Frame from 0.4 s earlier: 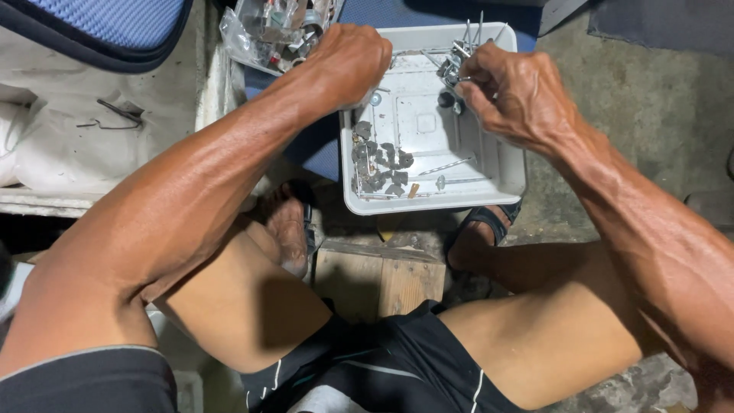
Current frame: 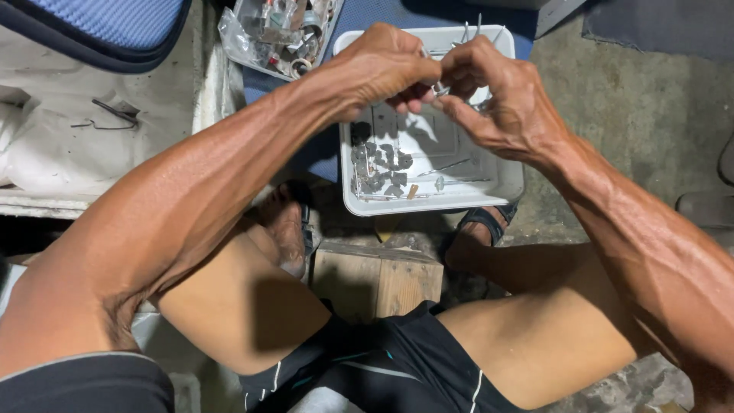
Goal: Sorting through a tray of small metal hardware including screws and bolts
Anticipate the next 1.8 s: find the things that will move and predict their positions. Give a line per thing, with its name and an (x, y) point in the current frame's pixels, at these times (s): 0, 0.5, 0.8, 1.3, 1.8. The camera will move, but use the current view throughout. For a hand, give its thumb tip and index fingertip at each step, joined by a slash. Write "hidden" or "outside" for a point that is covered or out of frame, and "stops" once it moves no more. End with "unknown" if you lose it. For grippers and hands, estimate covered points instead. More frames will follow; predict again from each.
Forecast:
small silver metal washers: (438, 88) (478, 68) (470, 79) (472, 81) (458, 107)
left hand: (436, 82)/(430, 81) (408, 159)/(408, 157) (397, 152)/(396, 158) (405, 136)/(411, 150) (416, 95)/(414, 90)
right hand: (437, 96)/(447, 72) (481, 71)/(485, 61) (474, 84)/(476, 72) (473, 85)/(478, 79) (455, 115)/(458, 105)

